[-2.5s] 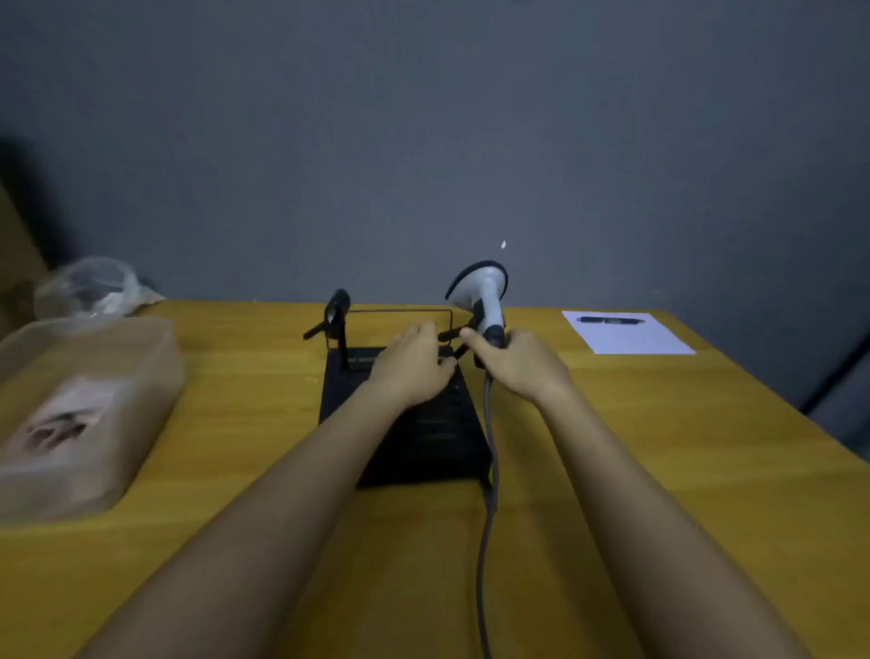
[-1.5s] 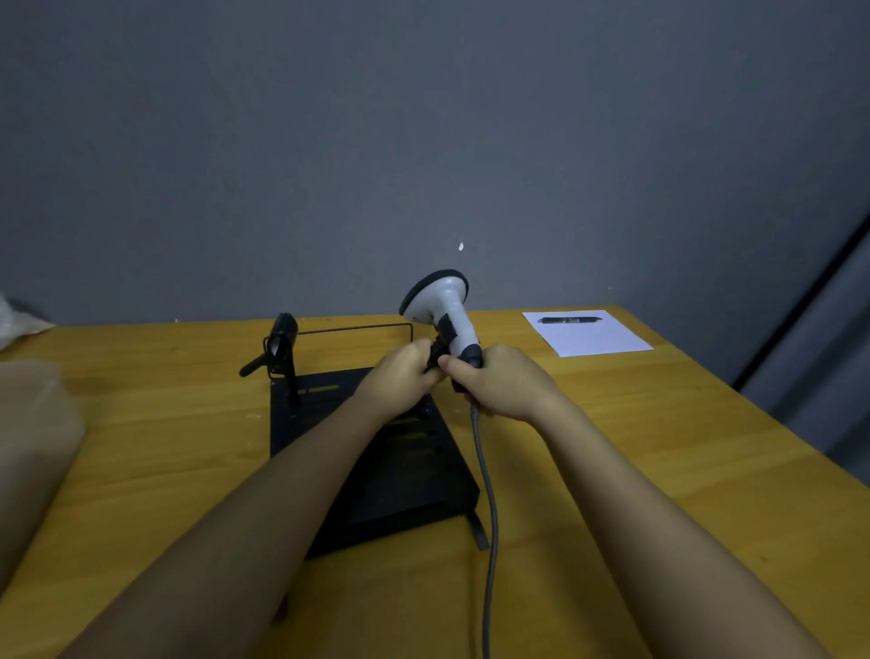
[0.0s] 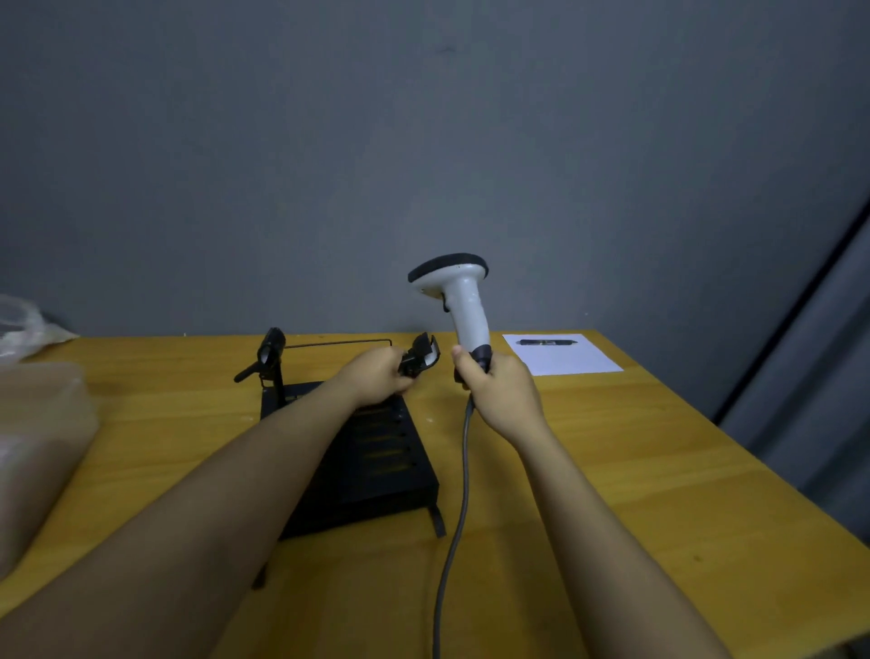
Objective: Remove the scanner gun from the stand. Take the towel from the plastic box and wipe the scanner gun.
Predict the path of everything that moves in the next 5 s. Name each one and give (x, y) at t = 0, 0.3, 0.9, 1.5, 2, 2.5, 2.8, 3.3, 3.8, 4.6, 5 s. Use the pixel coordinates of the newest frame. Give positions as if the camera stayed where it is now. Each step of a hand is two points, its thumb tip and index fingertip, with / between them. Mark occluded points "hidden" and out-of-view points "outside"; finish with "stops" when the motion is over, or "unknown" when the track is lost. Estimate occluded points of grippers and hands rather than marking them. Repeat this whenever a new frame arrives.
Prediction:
gray and black corded barcode scanner: (462, 298) (467, 281) (224, 339) (175, 364) (64, 346) (50, 353) (61, 350) (93, 272) (202, 466) (193, 496) (196, 482)
small pink towel: outside outside outside outside outside outside outside outside (85, 588) (180, 568) (188, 563)
left hand: (414, 381)/(404, 379) (412, 393)/(388, 331) (169, 382)/(173, 330) (140, 433)/(165, 350) outside outside outside outside (30, 463)/(43, 468) (179, 533)/(210, 461) (186, 538)/(233, 470)
right hand: (455, 345)/(467, 384) (455, 336)/(470, 385) (241, 427)/(262, 484) (187, 457)/(207, 504) (85, 418)/(142, 459) (81, 406)/(125, 439) (93, 400)/(134, 436) (134, 355)/(177, 396) (246, 538)/(318, 561) (215, 564)/(280, 581) (222, 566)/(289, 571)

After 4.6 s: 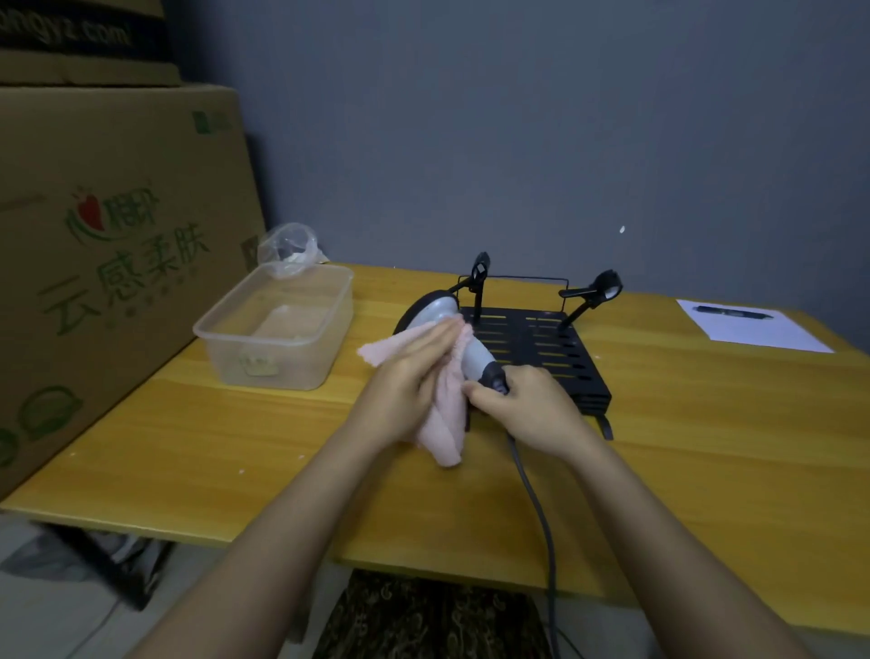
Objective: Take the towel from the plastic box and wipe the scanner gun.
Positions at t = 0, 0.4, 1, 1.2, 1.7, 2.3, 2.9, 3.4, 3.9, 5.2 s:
gray and black corded barcode scanner: (455, 337) (457, 329) (449, 348) (451, 349) (457, 319) (436, 301) (385, 313) (385, 321) (427, 305) (448, 292)
small pink towel: (439, 385) (445, 382) (428, 411) (429, 414) (450, 385) (432, 444) (418, 448) (469, 350) (458, 338) (494, 393)
left hand: (442, 361)/(463, 320) (446, 365)/(477, 329) (457, 350)/(474, 343) (454, 361)/(460, 365) (437, 354)/(458, 319) (482, 325)/(455, 365) (409, 357)/(404, 373) (395, 364)/(405, 379) (437, 358)/(449, 362) (445, 354)/(459, 332)
right hand: (463, 384)/(506, 404) (467, 387)/(511, 401) (488, 403)/(516, 396) (491, 400)/(519, 393) (482, 370)/(521, 379) (466, 362)/(499, 383) (420, 433)/(408, 387) (470, 339)/(472, 319) (453, 322)/(425, 286) (488, 377)/(460, 365)

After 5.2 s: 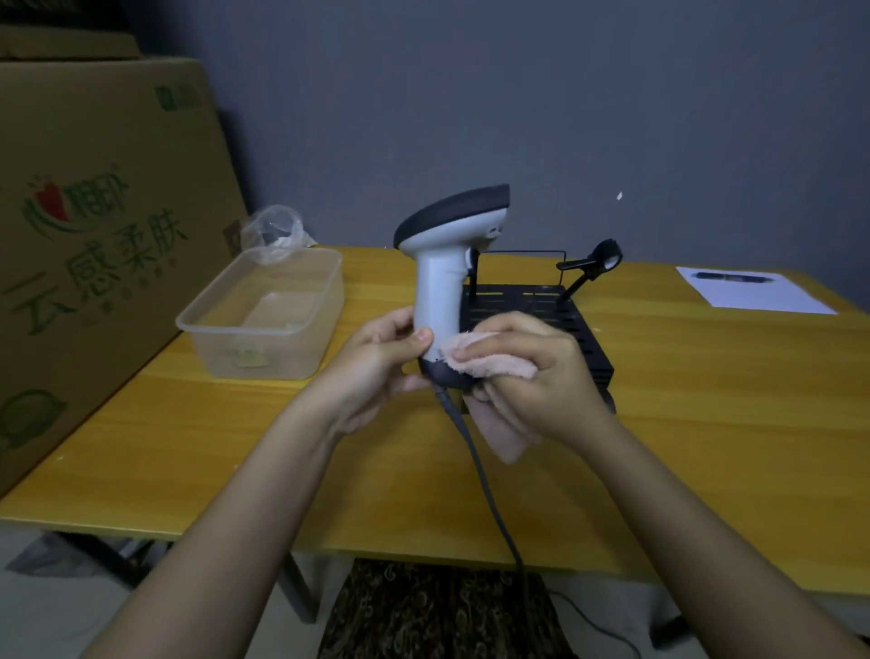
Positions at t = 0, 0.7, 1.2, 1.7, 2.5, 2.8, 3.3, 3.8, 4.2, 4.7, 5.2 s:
gray and black corded barcode scanner: (442, 270) (443, 276) (478, 274) (445, 286) (447, 312) (443, 321) (456, 319) (457, 323) (449, 322) (457, 320) (465, 321)
small pink towel: (495, 375) (525, 345) (518, 379) (497, 365) (487, 271) (472, 265) (498, 265) (493, 274) (529, 265) (553, 323) (521, 282)
left hand: (441, 336)/(455, 312) (435, 331)/(461, 312) (467, 328)/(471, 284) (483, 296)/(479, 298) (474, 339)/(467, 316) (470, 338)/(460, 309) (483, 331)/(467, 294) (486, 337)/(474, 301) (479, 339)/(460, 302) (489, 333)/(468, 298) (496, 342)/(479, 305)
right hand: (487, 358)/(458, 347) (525, 307)/(513, 288) (471, 341)/(485, 305) (459, 355)/(468, 323) (483, 268)/(477, 233) (476, 289)/(461, 266) (504, 278)/(491, 261) (496, 279)/(492, 269) (530, 267)/(528, 266) (500, 266)/(488, 270) (507, 253)/(504, 254)

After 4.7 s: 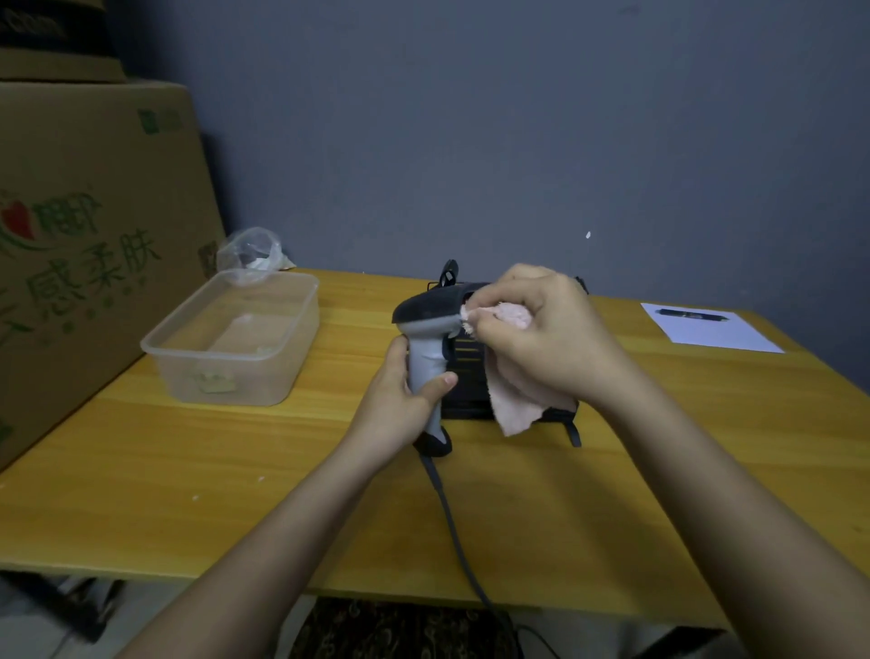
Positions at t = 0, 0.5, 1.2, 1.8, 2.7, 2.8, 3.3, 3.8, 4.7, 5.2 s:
gray and black corded barcode scanner: (427, 353) (434, 355) (433, 348) (419, 352) (387, 340) (385, 337) (378, 309) (410, 295) (458, 300) (456, 280)
small pink towel: (514, 364) (486, 323) (508, 313) (509, 329) (478, 366) (470, 376) (448, 383) (450, 373) (491, 293) (469, 306)
left hand: (457, 368)/(438, 332) (464, 376)/(449, 339) (461, 366)/(449, 333) (445, 367)/(426, 335) (417, 347)/(395, 340) (417, 345)/(389, 339) (393, 336)/(373, 311) (432, 312)/(422, 310) (474, 330)/(466, 309) (446, 315)/(462, 273)
right hand: (467, 306)/(456, 309) (475, 293)/(472, 293) (490, 291)/(487, 289) (492, 298)/(490, 292) (480, 340)/(459, 332) (470, 350)/(449, 349) (411, 356)/(423, 353) (403, 369)/(427, 372) (492, 323)/(480, 286) (465, 343)/(441, 317)

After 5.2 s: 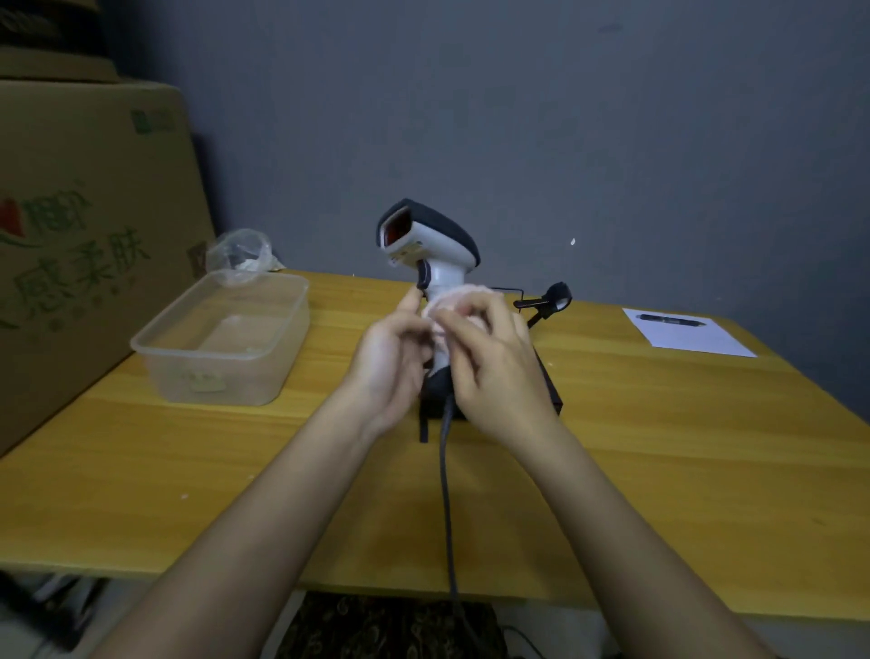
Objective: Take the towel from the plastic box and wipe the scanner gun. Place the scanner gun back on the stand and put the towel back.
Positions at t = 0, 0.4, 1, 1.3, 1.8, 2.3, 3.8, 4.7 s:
gray and black corded barcode scanner: (444, 283) (435, 300) (525, 291) (592, 276) (607, 246) (574, 261) (554, 277) (573, 276)
small pink towel: (457, 307) (487, 341) (574, 419) (618, 396) (627, 340) (605, 347) (590, 364) (612, 311)
left hand: (435, 316)/(450, 276) (437, 302)/(452, 310) (524, 298)/(532, 298) (590, 282)/(598, 283) (540, 282)/(546, 261) (548, 323)/(541, 317) (543, 321)/(541, 320) (505, 304)/(495, 288)
right hand: (453, 343)/(430, 318) (498, 326)/(483, 308) (537, 346)/(538, 366) (588, 328)/(593, 353) (604, 280)/(607, 307) (578, 295)/(591, 319) (553, 312)/(574, 327) (602, 245)/(591, 270)

